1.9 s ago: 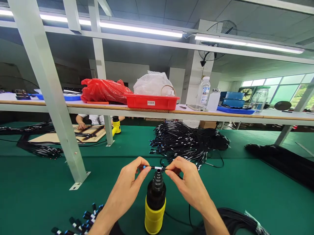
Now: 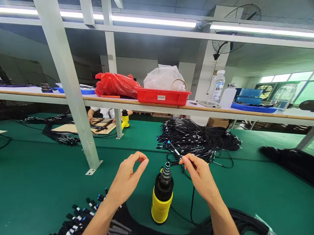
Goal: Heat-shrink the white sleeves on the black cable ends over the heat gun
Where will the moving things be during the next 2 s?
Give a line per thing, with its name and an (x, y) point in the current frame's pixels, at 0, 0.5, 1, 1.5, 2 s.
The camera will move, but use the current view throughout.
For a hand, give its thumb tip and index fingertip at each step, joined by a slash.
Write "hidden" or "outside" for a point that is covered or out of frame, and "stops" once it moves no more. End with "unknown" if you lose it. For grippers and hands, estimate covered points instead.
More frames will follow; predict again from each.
black cable with white sleeve: (179, 155) (172, 170) (170, 166) (170, 163) (170, 163)
left hand: (148, 158)/(147, 165) (160, 163)/(157, 177) (159, 159)/(153, 177) (161, 160)/(159, 168) (160, 159)/(159, 167)
right hand: (183, 157)/(180, 166) (181, 169)/(182, 183) (177, 161)/(180, 177) (176, 162)/(180, 171) (176, 162)/(179, 171)

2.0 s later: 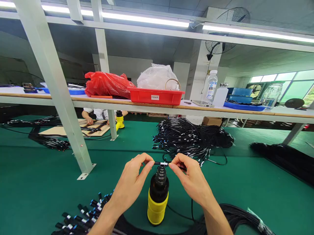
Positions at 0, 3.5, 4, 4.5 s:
black cable with white sleeve: hidden (92, 232) outside (155, 220)
left hand: (154, 160)/(153, 169) (93, 230)/outside outside (153, 225)/(150, 232)

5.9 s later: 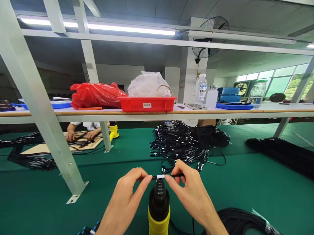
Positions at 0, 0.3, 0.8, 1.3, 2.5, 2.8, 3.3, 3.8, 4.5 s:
right hand: (169, 175)/(175, 182) (169, 175)/(175, 180) (168, 174)/(171, 180) (169, 174)/(167, 182) (169, 174)/(169, 184) stops

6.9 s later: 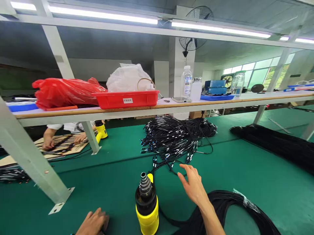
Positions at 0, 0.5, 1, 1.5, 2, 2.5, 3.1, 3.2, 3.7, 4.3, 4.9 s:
black cable with white sleeve: hidden hidden (132, 232) (138, 196) (142, 180) (144, 174) stops
right hand: (181, 173)/(179, 167) (186, 170)/(183, 163) outside/(135, 221) (150, 186)/(156, 200) (150, 175)/(157, 184) (150, 172)/(157, 178) (150, 171)/(156, 178) (150, 172)/(156, 178) (153, 171)/(151, 182) (153, 172)/(150, 178) (154, 172)/(152, 179)

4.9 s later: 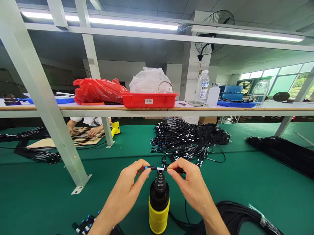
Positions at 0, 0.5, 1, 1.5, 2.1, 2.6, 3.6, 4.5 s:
left hand: (152, 166)/(150, 175) (151, 165)/(151, 171) (152, 165)/(148, 180) (151, 166)/(152, 172) (152, 168)/(154, 169) (152, 168)/(156, 171) (152, 167)/(154, 169) (153, 170)/(160, 169)

